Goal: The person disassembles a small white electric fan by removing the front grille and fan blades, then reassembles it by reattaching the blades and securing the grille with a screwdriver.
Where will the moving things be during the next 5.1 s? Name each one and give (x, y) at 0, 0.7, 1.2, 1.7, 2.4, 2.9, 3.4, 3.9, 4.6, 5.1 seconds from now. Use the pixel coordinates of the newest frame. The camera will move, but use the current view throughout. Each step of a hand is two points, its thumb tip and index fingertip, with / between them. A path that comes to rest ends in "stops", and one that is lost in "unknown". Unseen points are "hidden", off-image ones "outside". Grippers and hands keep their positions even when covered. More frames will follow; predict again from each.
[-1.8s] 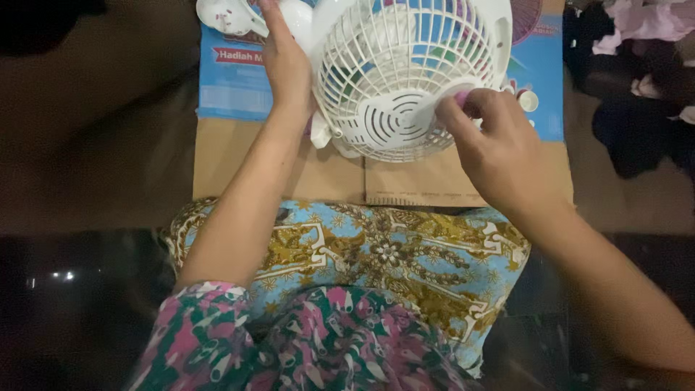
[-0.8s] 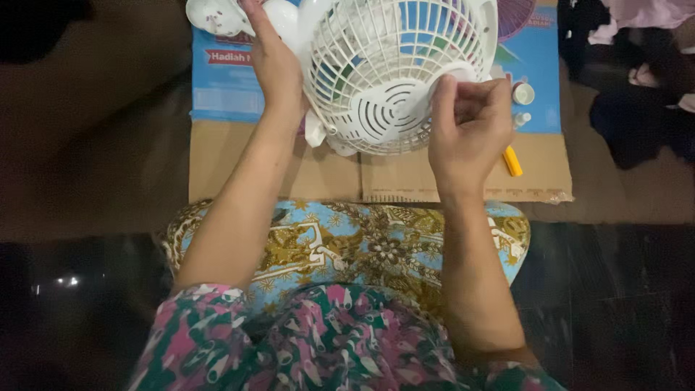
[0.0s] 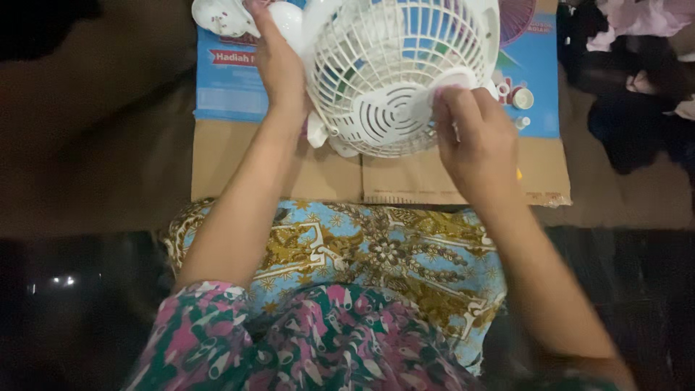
white fan body with rear grille and blades: (397, 63) (401, 57) (413, 61) (403, 69) (412, 99) (404, 107) (416, 76) (417, 42) (428, 55) (420, 66)
white cat-face fan front frame: (237, 13) (237, 13) (237, 13) (237, 13) (237, 13) outside outside outside outside hidden
pink fan control knob: (442, 92) (451, 90) (451, 126) (431, 135) (357, 121) (358, 116) hidden hidden hidden hidden
left hand: (251, 9)/(287, 1) (258, 6)/(291, 1) outside/(299, 8) outside (256, 2)/(258, 2) (240, 6)/(221, 11) (233, 3)/outside (241, 14)/(245, 3) (205, 15)/outside (143, 16)/outside
right hand: (442, 105)/(443, 93) (450, 91)/(465, 103) (546, 28)/(550, 15) (524, 53)/(498, 31) (501, 36)/(457, 64) (458, 39)/(453, 41) outside outside outside (455, 43)/outside

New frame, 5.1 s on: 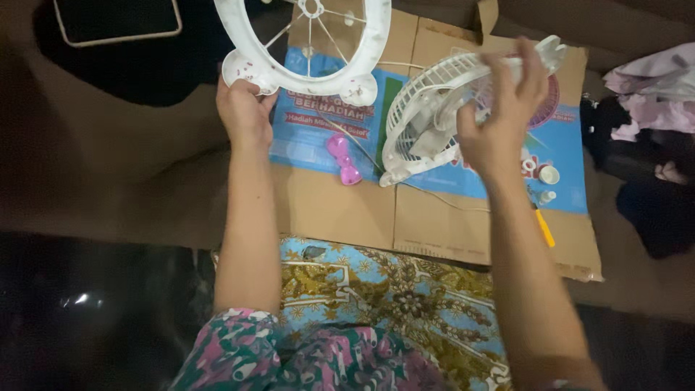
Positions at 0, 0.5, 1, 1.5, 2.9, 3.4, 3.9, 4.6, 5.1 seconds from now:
white fan body with rear grille and blades: (447, 114) (457, 76) (428, 66) (443, 54) stops
white cat-face fan front frame: (311, 9) outside outside outside (395, 86) (405, 73) (410, 63) (383, 22) (414, 62)
left hand: (254, 87)/(243, 55) (241, 82)/(218, 52) (237, 83)/(214, 51) (273, 93)/(275, 68) (310, 71)/(329, 92) (344, 90)/(315, 49) (384, 148)/(404, 107) (351, 115)/(344, 103) (367, 133)/(366, 109)
right hand: (473, 110)/(483, 73) (474, 11)/outside (430, 25)/(442, 5) (475, 56)/(454, 58) (459, 138)/(449, 122) (461, 128)/(459, 108) (464, 135)/(471, 109) (470, 131)/(444, 116) (457, 133)/(460, 119)

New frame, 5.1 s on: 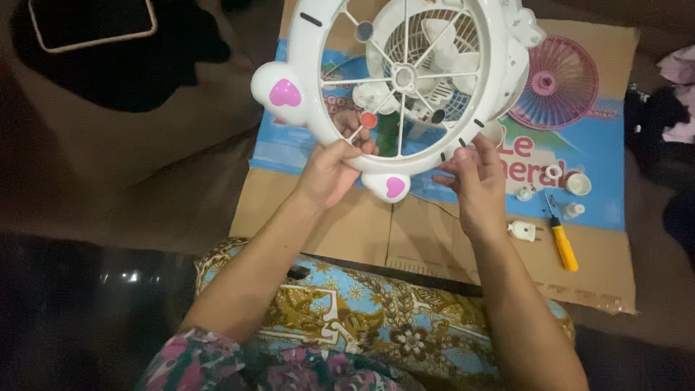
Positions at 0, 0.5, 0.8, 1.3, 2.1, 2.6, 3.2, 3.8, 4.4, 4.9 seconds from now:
white fan body with rear grille and blades: (440, 63) (440, 63) (440, 63) (437, 70) (423, 119) (404, 133) (436, 131) stops
white cat-face fan front frame: (404, 77) (432, 98) (451, 98) (566, 75) (550, 82) (495, 106) (446, 121) (443, 120) stops
left hand: (354, 154)/(353, 128) (375, 170)/(379, 139) (381, 176)/(378, 128) (364, 107)/(365, 104) (364, 159)/(378, 149) (354, 179)/(360, 179) (371, 137)/(366, 134) (372, 138)/(364, 130) (371, 139)/(356, 118) (373, 139)/(358, 118)
right hand: (461, 152)/(467, 134) (452, 154)/(467, 139) (488, 142)/(506, 125) (572, 143)/(558, 148) (566, 143)/(552, 149) (544, 143)/(533, 146) (521, 139)/(529, 129) (510, 142)/(522, 122) stops

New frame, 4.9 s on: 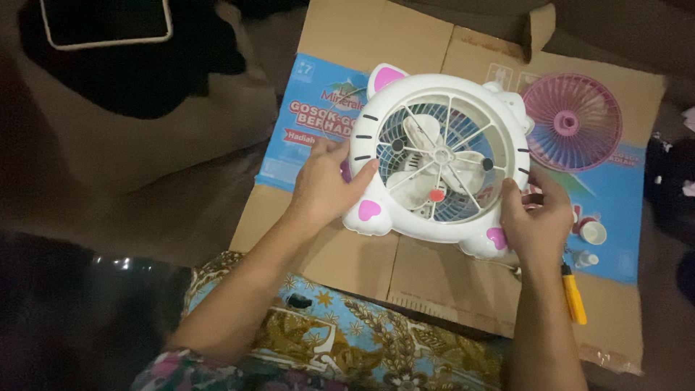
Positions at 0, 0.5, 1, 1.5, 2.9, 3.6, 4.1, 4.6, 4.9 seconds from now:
white fan body with rear grille and blades: (437, 163) (437, 163) (429, 161) (431, 166) (418, 188) stops
white cat-face fan front frame: (441, 155) (438, 156) (430, 155) (434, 157) (419, 184) stops
small white plastic spindle: (586, 260) (586, 260) (586, 260) (586, 260) (586, 260) (586, 260) (586, 260) (565, 253) (579, 257)
left hand: (373, 167)/(359, 143) (372, 166)/(359, 146) (361, 148)/(357, 162) (363, 147)/(357, 158) (345, 151)/(336, 123) (370, 159)/(371, 134) (368, 159)/(371, 142) (371, 161)/(375, 142) (380, 163)/(374, 139)
right hand: (508, 182)/(523, 163) (509, 183)/(523, 166) (506, 174)/(491, 186) (507, 180)/(498, 194) (594, 218)/(593, 220) (587, 226)/(583, 228) (593, 224)/(588, 223) (567, 257)/(585, 259) (582, 257)/(596, 261)

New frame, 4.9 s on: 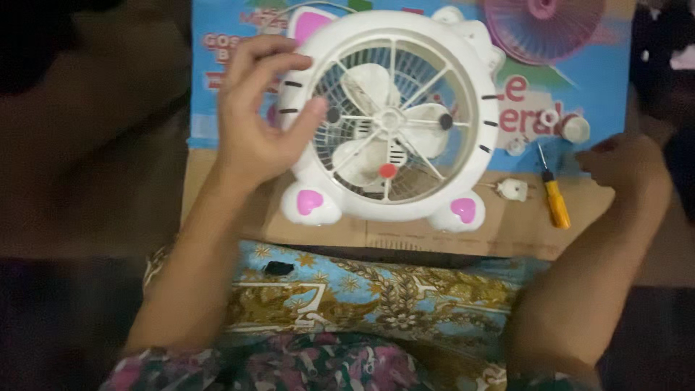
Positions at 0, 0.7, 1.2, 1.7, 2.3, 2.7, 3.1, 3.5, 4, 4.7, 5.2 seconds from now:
small white plastic spindle: (578, 162) (371, 109) (364, 109) (367, 109) (371, 110) (370, 111) (379, 111) (387, 112) stops
left hand: (317, 104)/(302, 71) (349, 121)/(345, 97) (354, 127)/(353, 108) (358, 133)/(360, 115) (359, 134)/(364, 117) (363, 136)/(362, 121) (362, 140)/(369, 123) stops
right hand: (580, 157)/(595, 159) (395, 116)/(389, 97) (390, 120)/(382, 101) (385, 120)/(380, 100) (385, 120)/(379, 97) (382, 121)/(376, 102) (382, 130)/(380, 106) (561, 116)/(571, 116) (548, 140)/(557, 136) (545, 137)/(555, 137) (541, 139)/(549, 133)

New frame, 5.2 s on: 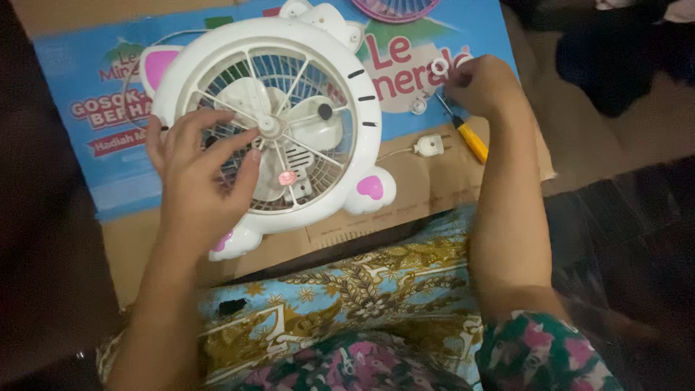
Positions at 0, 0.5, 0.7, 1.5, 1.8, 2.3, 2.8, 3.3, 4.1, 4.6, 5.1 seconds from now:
small metal screw: hidden hidden hidden hidden hidden hidden hidden (367, 77) (282, 123) (280, 128) (285, 128)
right hand: (447, 93)/(453, 86) (431, 92)/(430, 87) (431, 91)/(437, 87) (434, 86)/(443, 80) (427, 94)/(427, 80) (425, 93)/(436, 85) (430, 80)/(437, 70) (375, 74)/(371, 72) (287, 125)/(284, 117) (284, 130)/(280, 119) (291, 130)/(288, 120)

